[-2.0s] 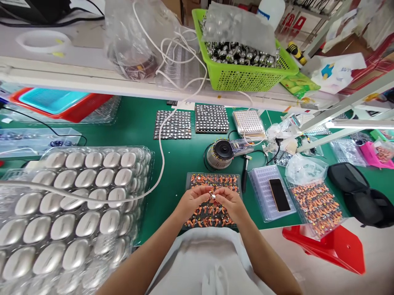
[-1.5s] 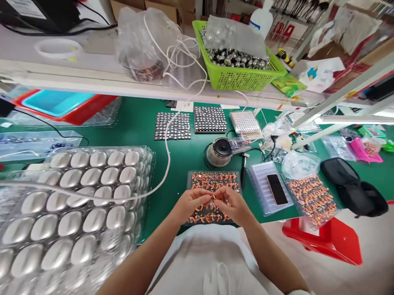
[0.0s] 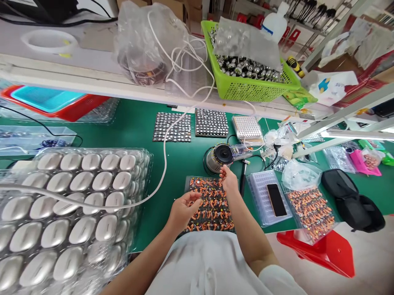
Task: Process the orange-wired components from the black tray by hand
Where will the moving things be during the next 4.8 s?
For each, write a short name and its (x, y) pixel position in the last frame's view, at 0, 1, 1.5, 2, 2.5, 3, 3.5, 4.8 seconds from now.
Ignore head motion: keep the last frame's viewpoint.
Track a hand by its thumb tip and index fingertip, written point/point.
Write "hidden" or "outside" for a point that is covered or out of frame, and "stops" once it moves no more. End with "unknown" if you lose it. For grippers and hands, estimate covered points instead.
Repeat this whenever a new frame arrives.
small orange-wired component: (202, 198) (201, 201) (212, 212) (213, 216) (211, 216) (213, 213) (213, 213) (210, 217)
small piece of amber tape: hidden (217, 198) (214, 212) (213, 215) hidden hidden hidden hidden
left hand: (202, 200)/(201, 196) (201, 201)/(200, 198) (210, 216)/(211, 211) (210, 219)/(211, 215) (209, 217)/(211, 212) (209, 217)/(211, 213) (208, 218)/(213, 214) (210, 216)/(203, 213)
right hand: (225, 165)/(222, 168) (217, 198)/(218, 192) (216, 215)/(216, 212) (218, 219)/(218, 217) (215, 223)/(214, 227) (215, 218)/(217, 222) (215, 216)/(217, 221) (215, 216)/(214, 215)

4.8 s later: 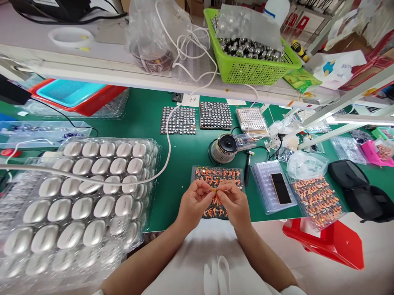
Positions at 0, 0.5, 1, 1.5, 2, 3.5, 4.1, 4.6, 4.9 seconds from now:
small orange-wired component: (215, 193) (219, 191) (216, 196) (221, 202) (217, 170) hidden hidden hidden hidden
small orange-wired component: hidden hidden hidden hidden hidden (223, 195) (215, 195) (206, 185) (201, 185)
left hand: (215, 193)/(208, 190) (216, 196)/(219, 191) (216, 195)/(214, 200) (220, 203)/(221, 203) (217, 169)/(217, 174) (221, 196)/(221, 193) (214, 194)/(215, 194) (205, 186)/(204, 182) (199, 183)/(199, 184)
right hand: (219, 192)/(218, 192) (222, 191)/(221, 193) (219, 200)/(217, 198) (218, 205)/(218, 196) (229, 175)/(228, 175) (226, 196)/(228, 204) (217, 196)/(220, 203) (227, 152)/(222, 156) (222, 149)/(221, 153)

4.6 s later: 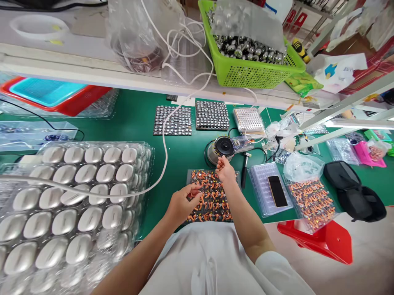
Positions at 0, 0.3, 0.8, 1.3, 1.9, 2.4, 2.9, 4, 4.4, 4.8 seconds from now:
small orange-wired component: (202, 193) (196, 193) (196, 191) (211, 202) (219, 203) stops
left hand: (200, 194)/(200, 190) (194, 192)/(194, 191) (197, 189)/(195, 187) (212, 202)/(212, 199) (217, 205)/(215, 202) unknown
right hand: (224, 156)/(219, 160) (219, 153)/(217, 156) (213, 163)/(215, 168) (225, 203)/(223, 202) (223, 205)/(222, 204) unknown

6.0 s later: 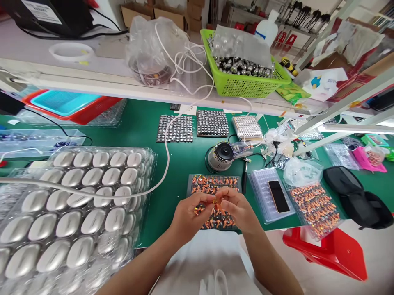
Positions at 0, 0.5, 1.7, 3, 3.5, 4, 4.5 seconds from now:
small orange-wired component: (215, 202) (216, 203) (214, 201) (214, 202) (211, 210) (217, 213) (219, 180)
left hand: (211, 205)/(214, 201) (212, 206)/(216, 205) (210, 207)/(216, 205) (210, 209)/(214, 203) (210, 210)/(209, 213) (216, 212)/(218, 214) (219, 178)/(218, 183)
right hand: (221, 202)/(217, 198) (219, 204)/(219, 207) (215, 203)/(215, 198) (217, 204)/(215, 203) (212, 215)/(213, 205) (214, 215)/(213, 202) (231, 182)/(230, 182)

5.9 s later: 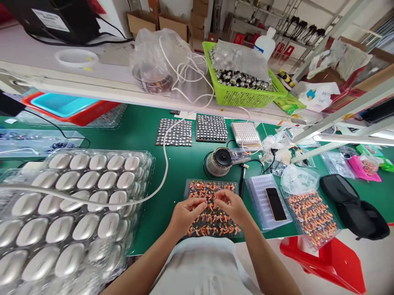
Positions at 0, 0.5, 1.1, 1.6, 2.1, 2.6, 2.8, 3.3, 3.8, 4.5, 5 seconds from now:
small orange-wired component: (207, 202) (192, 197) (191, 193) (208, 208) (218, 217) (218, 214) (217, 213) (215, 212) (215, 211) (213, 215) (209, 212)
left hand: (206, 204)/(206, 201) (192, 198)/(193, 197) (190, 193)/(191, 192) (207, 209)/(208, 206) (215, 219)/(219, 215) (214, 215)/(219, 211) (213, 214)/(218, 210) (212, 215)/(217, 211) (211, 215)/(216, 211) (209, 219)/(215, 216) (207, 210)/(209, 207)
right hand: (216, 200)/(216, 195) (216, 161)/(212, 166) (205, 173)/(206, 176) (217, 212)/(216, 209) (222, 226)/(222, 229) (222, 221)/(223, 226) (221, 219)/(222, 224) (219, 215)/(221, 220) (218, 215)/(221, 221) (215, 216)/(216, 216) (215, 212)/(211, 205)

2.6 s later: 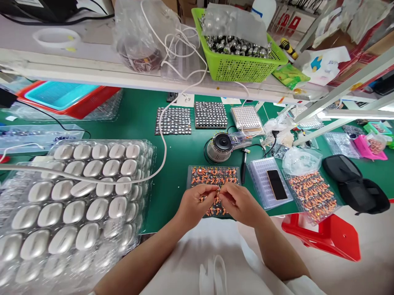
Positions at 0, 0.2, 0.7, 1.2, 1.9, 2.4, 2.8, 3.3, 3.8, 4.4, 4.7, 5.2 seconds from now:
small orange-wired component: (218, 192) (217, 191) (216, 190) (215, 190) (213, 193) (209, 190) (209, 190) (212, 186) (209, 190) (207, 189) (210, 192) (213, 189)
left hand: (214, 193)/(219, 190) (213, 192)/(218, 189) (212, 193)/(217, 189) (212, 193)/(217, 190) (209, 197)/(215, 193) (207, 189)/(209, 186) (208, 191)/(203, 184) (208, 196)/(212, 190) (208, 194)/(208, 193) (205, 190)/(204, 192) (207, 191)/(206, 193) (213, 186)/(216, 188)
right hand: (222, 197)/(223, 201) (221, 196)/(222, 200) (219, 192)/(221, 197) (219, 193)/(221, 198) (215, 194)/(216, 194) (215, 189)/(211, 184) (212, 189)/(212, 189) (217, 186)/(216, 186) (214, 192)/(211, 191) (217, 197)/(215, 193) (214, 196)/(212, 192) (220, 194)/(215, 189)

